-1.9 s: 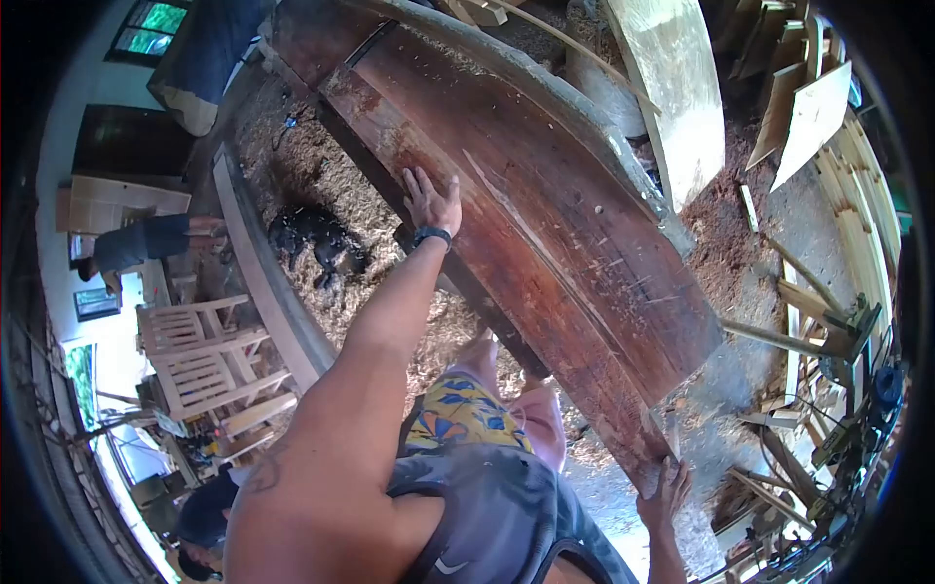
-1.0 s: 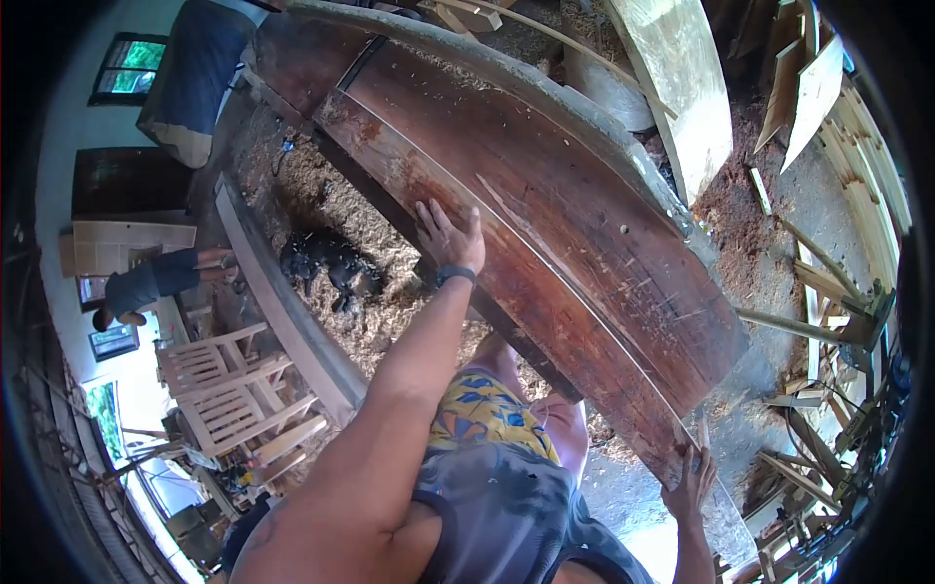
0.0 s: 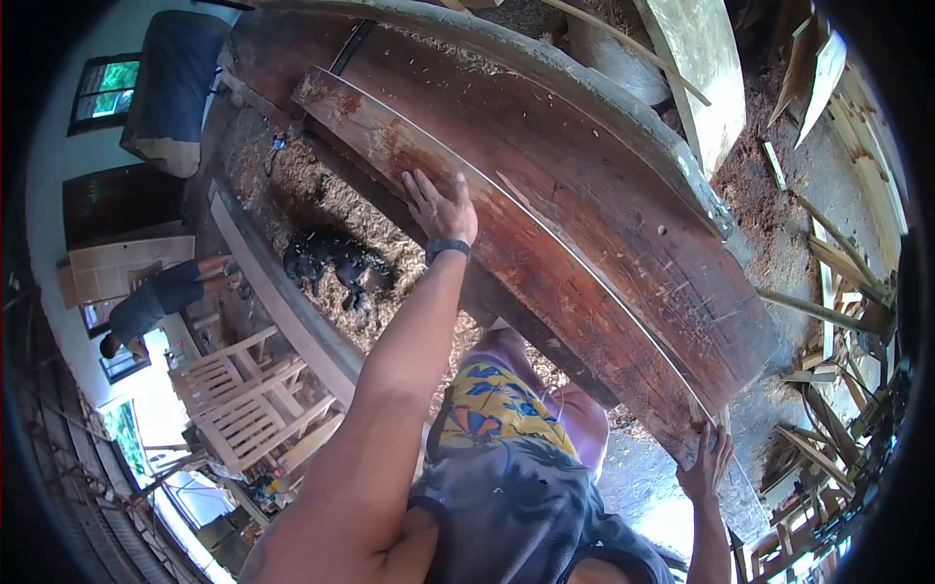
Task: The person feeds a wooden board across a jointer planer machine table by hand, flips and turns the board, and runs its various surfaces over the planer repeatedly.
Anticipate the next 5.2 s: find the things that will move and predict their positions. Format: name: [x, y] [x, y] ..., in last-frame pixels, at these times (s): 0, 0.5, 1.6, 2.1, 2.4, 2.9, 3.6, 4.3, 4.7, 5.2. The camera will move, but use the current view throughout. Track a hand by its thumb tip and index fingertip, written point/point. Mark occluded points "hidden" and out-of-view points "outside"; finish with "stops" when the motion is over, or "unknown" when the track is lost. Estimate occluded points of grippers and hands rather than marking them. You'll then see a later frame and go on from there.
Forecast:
long reddish wooden board: [519, 255] [495, 224] [459, 195] [421, 161] [397, 147] [360, 115] [357, 125] [438, 192] [402, 154] [374, 125]
left hand: [460, 174]/[411, 170] [431, 149]/[391, 147] unknown
right hand: [685, 461]/[711, 423] [672, 449]/[694, 406] [627, 403]/[644, 356] [600, 372]/[605, 323] [568, 346]/[568, 301] [473, 266]/[471, 226] [447, 240]/[438, 196] [586, 399]/[593, 348] [561, 365]/[555, 311] [484, 284]/[479, 240]

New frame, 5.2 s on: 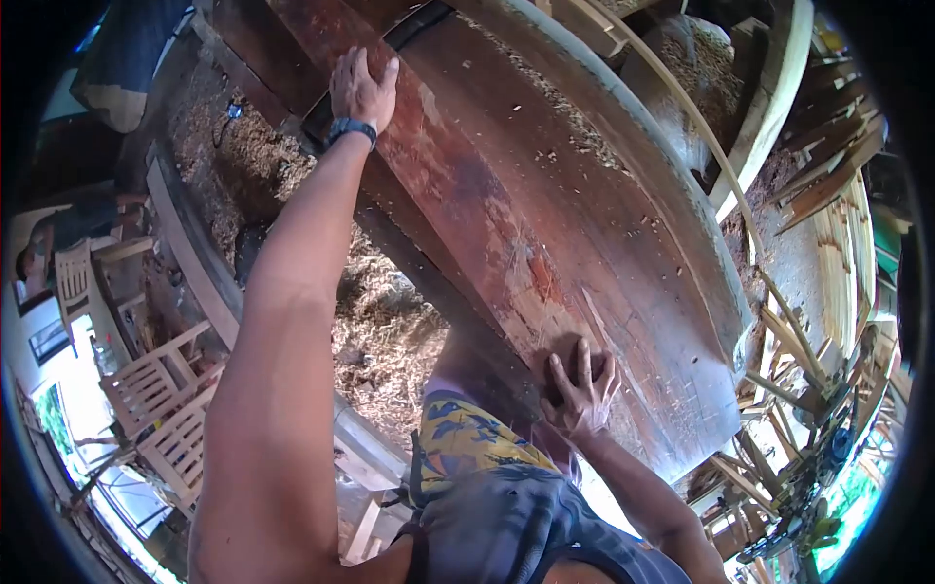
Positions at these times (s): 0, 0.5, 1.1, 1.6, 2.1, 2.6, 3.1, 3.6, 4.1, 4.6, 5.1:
long reddish wooden board: [446, 182] [388, 103] [378, 101] [458, 207] [437, 183] [393, 111] [352, 69] [355, 52] [342, 50] [346, 48] [339, 34]
left hand: [396, 61]/[360, 45] outside [439, 108]/[385, 76] [439, 122]/[402, 90] [421, 98]/[387, 72] [375, 39]/[348, 23] [339, 8]/[319, 0] outside outside [250, 63]/[232, 72] [249, 64]/[234, 75]
right hand: [545, 400]/[552, 362] [456, 266]/[462, 224] [434, 240]/[442, 191] [556, 425]/[587, 379] [556, 415]/[572, 370] [480, 305]/[492, 250] [438, 238]/[444, 184] [316, 57]/[319, 25] [304, 50]/[319, 15] [306, 49]/[324, 14] [288, 28]/outside

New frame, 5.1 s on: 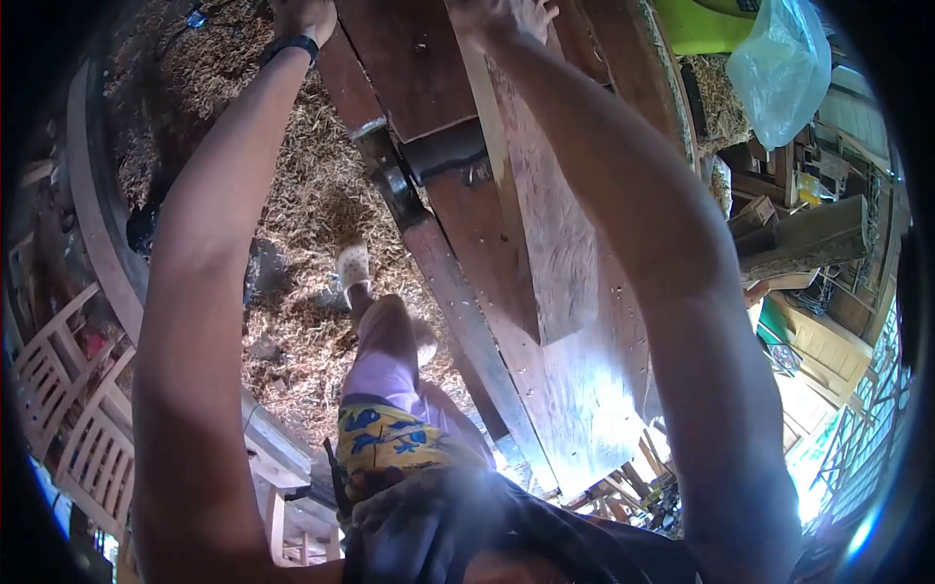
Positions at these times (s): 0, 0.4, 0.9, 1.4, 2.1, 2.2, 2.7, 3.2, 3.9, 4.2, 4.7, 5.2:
long reddish wooden board: [511, 51] outside outside [460, 26] [509, 413] [512, 435] [505, 438] [530, 413] [517, 372] [567, 438] [565, 431] [516, 370]

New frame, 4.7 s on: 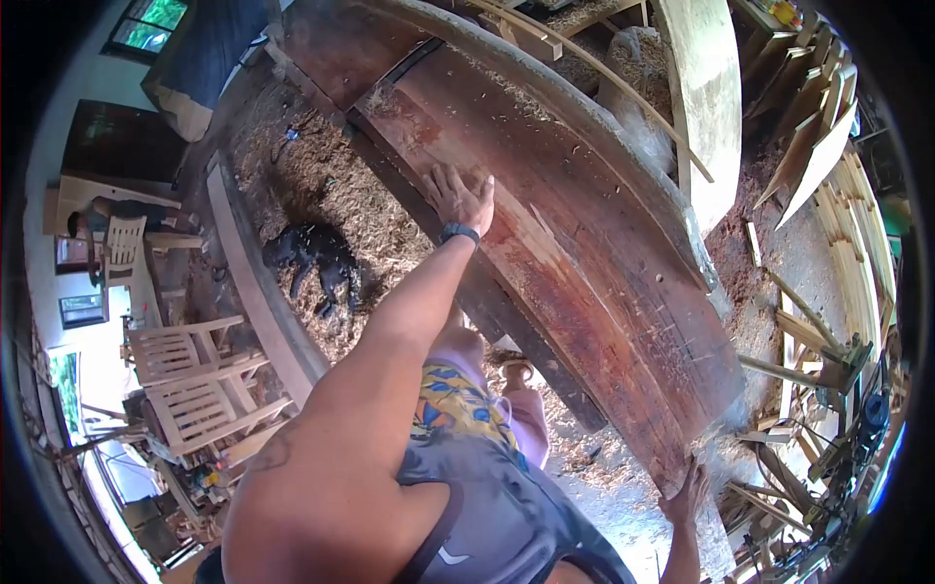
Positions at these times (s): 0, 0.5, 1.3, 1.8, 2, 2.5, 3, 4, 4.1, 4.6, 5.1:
long reddish wooden board: [533, 274] [519, 270] [510, 243] [495, 215] [475, 233] [465, 179] [452, 162] [420, 127] [417, 122] [393, 94] [410, 120]
right hand: [665, 498]/[698, 457] [668, 498]/[698, 459] [659, 487]/[687, 447] [650, 474]/[678, 432] [647, 469]/[674, 424] [632, 445]/[656, 397] [616, 421]/[639, 370] [560, 339]/[580, 280] [543, 316]/[561, 257] [490, 255]/[505, 194] [485, 253]/[501, 191]

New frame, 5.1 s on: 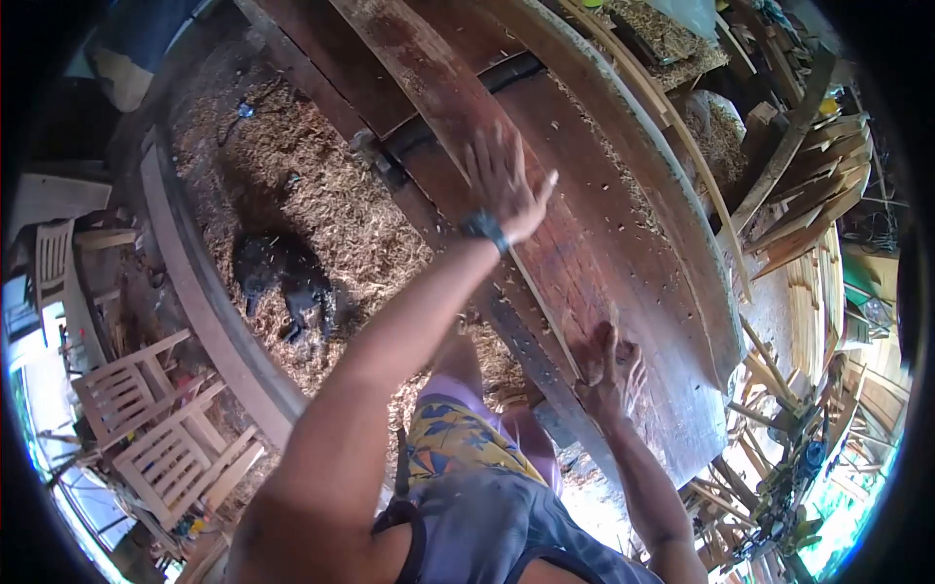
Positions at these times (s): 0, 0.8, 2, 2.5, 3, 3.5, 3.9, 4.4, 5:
long reddish wooden board: [511, 197] [565, 278] [481, 144] [473, 126] [526, 221] [538, 252] [502, 172] [471, 118] [436, 66]
left hand: [551, 168]/[509, 121] [556, 197]/[518, 160] [428, 9]/[395, 1] [440, 9]/outside [552, 181]/[515, 135] [535, 166]/[503, 129] [486, 80]/[455, 52] unknown
right hand: [580, 382]/[615, 328] [631, 492]/[658, 456] [579, 380]/[592, 329] [547, 329]/[566, 272] [570, 395]/[602, 347] [601, 451]/[623, 413] [574, 387]/[597, 341] unknown

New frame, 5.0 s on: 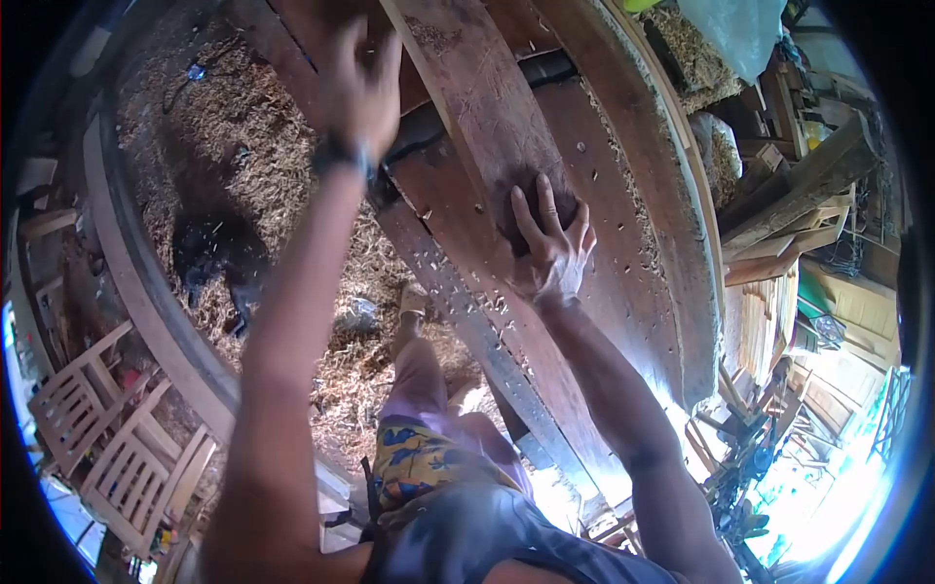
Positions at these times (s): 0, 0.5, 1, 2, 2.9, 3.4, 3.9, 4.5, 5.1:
long reddish wooden board: [456, 51] [449, 36] outside [215, 29] [395, 428] [476, 579] outside outside [557, 568]
left hand: [403, 41]/[363, 26] [481, 337]/[448, 318] [485, 335]/[462, 339] [228, 271]/[261, 268] [496, 542]/[453, 525] [526, 574]/[493, 565] outside outside [561, 576]/[552, 563]
right hand: [505, 239]/[515, 191] [481, 182]/[496, 132] [388, 36]/outside [244, 306]/[253, 243] [480, 486]/[463, 466] unknown

